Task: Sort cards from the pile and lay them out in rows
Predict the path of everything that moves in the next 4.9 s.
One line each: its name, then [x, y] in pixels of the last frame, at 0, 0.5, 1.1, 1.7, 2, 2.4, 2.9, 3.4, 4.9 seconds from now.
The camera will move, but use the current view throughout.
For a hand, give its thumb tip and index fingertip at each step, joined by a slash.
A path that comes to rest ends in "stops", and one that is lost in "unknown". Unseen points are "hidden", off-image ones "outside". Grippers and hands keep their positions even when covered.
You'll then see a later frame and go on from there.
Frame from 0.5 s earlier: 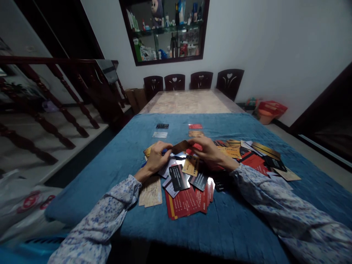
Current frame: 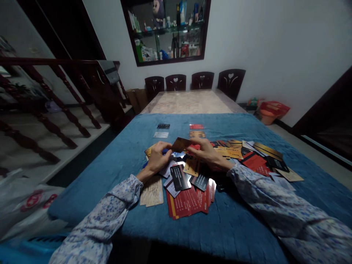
gold card: [181, 144] [182, 144] [180, 149] [182, 152] [183, 152] [180, 150] [180, 146] [188, 138] [196, 131]
left hand: [170, 150]/[173, 149] [171, 149]/[173, 149] [169, 150]/[173, 142] [171, 154]/[178, 147] [172, 154]/[178, 146] [171, 153]/[176, 144] [173, 153]/[177, 141] [180, 145]/[184, 135] [190, 137]/[191, 135]
right hand: [186, 148]/[184, 148] [187, 147]/[183, 148] [188, 146]/[184, 147] [185, 148]/[182, 147] [185, 149]/[182, 147] [186, 155]/[181, 145] [189, 153]/[183, 141] [194, 147]/[190, 135] [204, 136]/[201, 135]

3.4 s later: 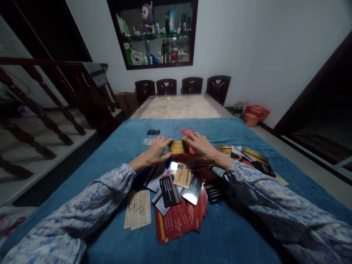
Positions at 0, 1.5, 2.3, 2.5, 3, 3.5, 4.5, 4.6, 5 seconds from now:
gold card: [178, 147] [187, 138] stops
left hand: [171, 153]/[174, 142] [181, 143]/[182, 141] [181, 143]/[182, 142] [179, 143]/[182, 140] [165, 143]/[169, 140] [151, 149]/[155, 147] unknown
right hand: [185, 155]/[181, 142] [195, 143]/[192, 141] [194, 143]/[191, 139] [194, 143]/[191, 139] [194, 144]/[191, 139] [190, 141]/[186, 138] [150, 155]/[147, 149] [149, 156]/[146, 151] [149, 158]/[147, 156]

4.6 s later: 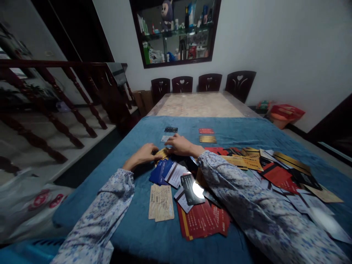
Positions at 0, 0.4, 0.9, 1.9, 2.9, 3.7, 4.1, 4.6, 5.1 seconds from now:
gold card: [162, 153] [161, 154] [161, 153] [157, 149] [159, 148] [168, 142] [184, 137] [202, 135] [207, 136]
left hand: [163, 157]/[157, 158] [161, 156]/[157, 158] [159, 155]/[157, 155] [153, 148]/[155, 146] [156, 155]/[157, 148] [163, 148]/[165, 141] [178, 143]/[180, 136] [195, 140]/[195, 137] [200, 141]/[202, 137]
right hand: [168, 152]/[164, 147] [168, 154]/[165, 152] [166, 154]/[165, 150] [165, 155]/[161, 145] [165, 152]/[164, 145] [176, 147]/[175, 141] [193, 142]/[190, 137] [210, 140]/[205, 134] [214, 142]/[210, 136]

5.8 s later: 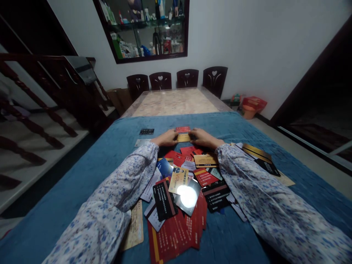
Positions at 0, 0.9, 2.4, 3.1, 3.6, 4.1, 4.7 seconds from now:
pale lavender card with stripe: [151, 185] [151, 185] [151, 185] [151, 185] [151, 185] [148, 180] [148, 173]
left hand: [177, 142]/[177, 140] [177, 142]/[178, 140] [165, 151]/[170, 148] [149, 163]/[152, 161] [146, 186]/[149, 164] [144, 182]/[148, 161] [142, 172]/[147, 161]
right hand: [191, 142]/[188, 137] [191, 142]/[188, 137] [188, 143]/[184, 138] [166, 159]/[161, 155] [154, 179]/[147, 172] [152, 178]/[147, 168] [154, 176]/[150, 166]

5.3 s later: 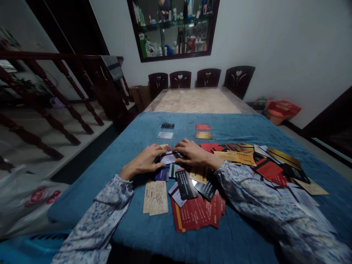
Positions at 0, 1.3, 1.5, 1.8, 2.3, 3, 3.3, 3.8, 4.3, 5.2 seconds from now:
pale lavender card with stripe: [169, 158] [168, 151] [168, 150] [168, 148] [171, 144] [175, 143] [171, 146] [170, 148] [168, 147] [169, 141]
left hand: [165, 165]/[169, 155] [161, 150]/[165, 150] [160, 150]/[166, 149] [159, 150]/[163, 149] [162, 148]/[166, 148] [165, 147]/[167, 144] [168, 149]/[170, 146] [161, 148]/[162, 146] [160, 150]/[162, 143] [163, 147]/[166, 136]
right hand: [174, 162]/[170, 152] [178, 148]/[173, 147] [178, 148]/[172, 147] [178, 148]/[174, 147] [178, 144]/[177, 146] [177, 139]/[174, 139] [172, 146]/[170, 145] [176, 145]/[174, 145] [179, 149]/[173, 143] [175, 148]/[173, 135]

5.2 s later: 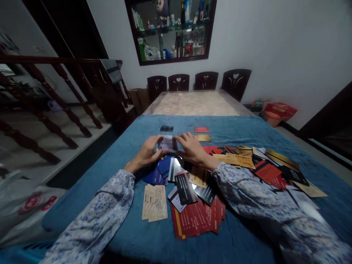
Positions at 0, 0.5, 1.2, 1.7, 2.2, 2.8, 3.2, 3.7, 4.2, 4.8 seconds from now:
pale lavender card with stripe: [168, 144] [164, 135] [164, 135] stops
left hand: [162, 150]/[165, 139] [158, 141]/[162, 132] [159, 141]/[163, 135] [159, 142]/[162, 137] [159, 142]/[162, 137] [159, 141]/[162, 138] [159, 141]/[161, 137] [160, 140]/[162, 137] [165, 148]/[166, 147] [175, 170]/[171, 156]
right hand: [175, 151]/[173, 138] [173, 141]/[171, 132] [170, 142]/[171, 137] [169, 143]/[171, 139] [169, 142]/[169, 139] [169, 142]/[169, 140] [171, 141]/[170, 138] [177, 141]/[174, 139] [178, 147]/[175, 147] [176, 160]/[172, 156]

